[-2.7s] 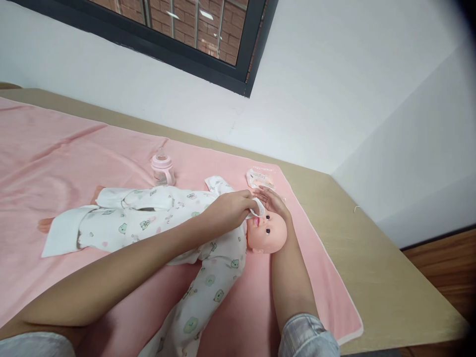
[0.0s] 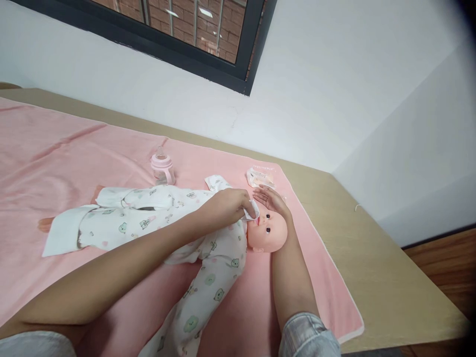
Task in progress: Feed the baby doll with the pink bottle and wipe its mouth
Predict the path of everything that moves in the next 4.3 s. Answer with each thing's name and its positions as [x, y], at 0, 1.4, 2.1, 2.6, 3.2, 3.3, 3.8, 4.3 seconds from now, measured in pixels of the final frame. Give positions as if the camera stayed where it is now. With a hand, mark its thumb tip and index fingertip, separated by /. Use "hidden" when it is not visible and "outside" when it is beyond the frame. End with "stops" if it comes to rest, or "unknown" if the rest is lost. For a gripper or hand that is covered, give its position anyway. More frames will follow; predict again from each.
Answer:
white wipe: [253, 209] [259, 210] [259, 208] [243, 181] [228, 184] [229, 184] [271, 184] [255, 175]
left hand: [237, 210]/[255, 219] [245, 211]/[261, 221] [245, 210]/[262, 218] [232, 186]/[244, 192] [223, 176]/[229, 178] [221, 175]/[226, 176] [158, 133]/[162, 132] [159, 154]/[146, 135]
right hand: [263, 187]/[261, 186] [263, 188]/[260, 186] [262, 188]/[260, 186] [275, 175]/[270, 175] [242, 186]/[235, 195] [244, 186]/[237, 194] [278, 182]/[275, 174] [262, 179]/[263, 172]

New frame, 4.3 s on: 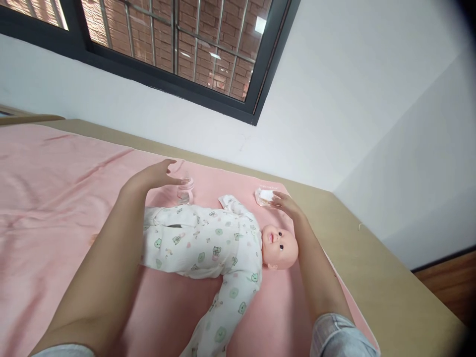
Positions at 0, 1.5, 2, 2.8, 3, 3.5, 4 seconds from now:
pink baby bottle: [185, 191] [231, 180] [254, 199] [266, 198] [291, 195] [298, 216] [298, 215]
clear bottle cap: hidden [298, 188] [280, 191] [286, 191] [310, 188] [309, 206] [306, 206]
left hand: [189, 178]/[177, 161] [235, 190]/[234, 170] [257, 208]/[262, 183] [264, 213]/[266, 182] [264, 209]/[266, 183] [271, 235]/[273, 226] unknown
right hand: [271, 198]/[272, 192] [293, 192]/[303, 178] [273, 200]/[287, 178] [265, 202]/[299, 176] [291, 193]/[324, 176] [297, 211]/[319, 199] [295, 211]/[315, 201]

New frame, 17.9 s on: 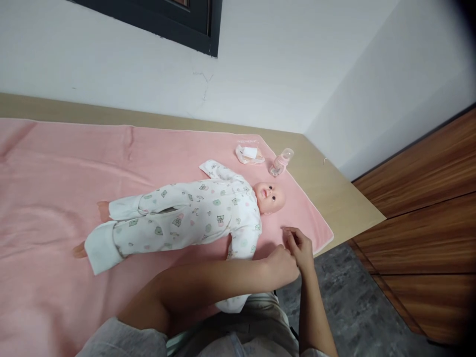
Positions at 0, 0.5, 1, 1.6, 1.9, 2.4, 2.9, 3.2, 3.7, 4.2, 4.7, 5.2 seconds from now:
pink baby bottle: [279, 165] [279, 165] [279, 165] [279, 165] [279, 165] [279, 165] [279, 165] [279, 165] [278, 166] [279, 149] [244, 162] [193, 151]
clear bottle cap: [287, 155] [287, 155] [287, 155] [287, 155] [287, 155] [287, 155] [287, 155] [287, 155] [286, 155] [294, 140] [264, 150] [287, 143]
left hand: [288, 270]/[287, 269] [278, 273]/[277, 272] [271, 271]/[271, 270] [271, 274]/[272, 279] [270, 273]/[271, 277] [274, 277]/[274, 283] [279, 283]/[277, 288] [274, 240]/[275, 248] [247, 197]/[255, 192] [250, 170]/[259, 152] [248, 170]/[250, 147] [198, 158]/[198, 137]
right hand: [288, 233]/[284, 230] [290, 233]/[282, 230] [290, 236]/[281, 235] [284, 240]/[278, 238] [287, 240]/[277, 238] [287, 238]/[277, 236] [297, 231]/[287, 227] [311, 171]/[306, 165] [277, 162]/[294, 143] [280, 148]/[301, 124] [253, 164]/[263, 129] [278, 149]/[286, 134]

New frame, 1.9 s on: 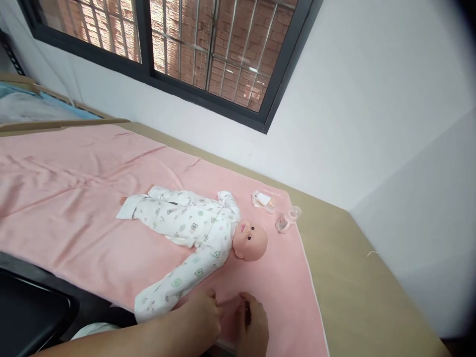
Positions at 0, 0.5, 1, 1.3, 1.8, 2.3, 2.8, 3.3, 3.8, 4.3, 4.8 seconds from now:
pink baby bottle: [286, 221] [286, 221] [286, 221] [286, 221] [285, 221] [277, 199] [232, 191] [212, 176] [190, 180] [189, 183] [187, 182]
clear bottle cap: [295, 213] [295, 213] [295, 213] [295, 213] [295, 212] [291, 194] [238, 182] [283, 194] [278, 223] stops
left hand: [206, 331]/[201, 334] [203, 338]/[196, 339] [200, 342]/[191, 341] [214, 267]/[208, 275] [216, 214]/[225, 215] [227, 194]/[240, 185] [229, 196]/[237, 180] [208, 179]/[216, 167] [188, 182]/[190, 173] [190, 179]/[188, 174] unknown
right hand: [245, 303]/[240, 296] [246, 298]/[242, 293] [255, 291]/[253, 285] [296, 229]/[299, 223] [283, 215]/[308, 204] [274, 196]/[304, 184] [224, 187]/[245, 169] [271, 196]/[286, 187] [271, 224]/[281, 217] [275, 218]/[283, 216] [280, 217]/[283, 216]

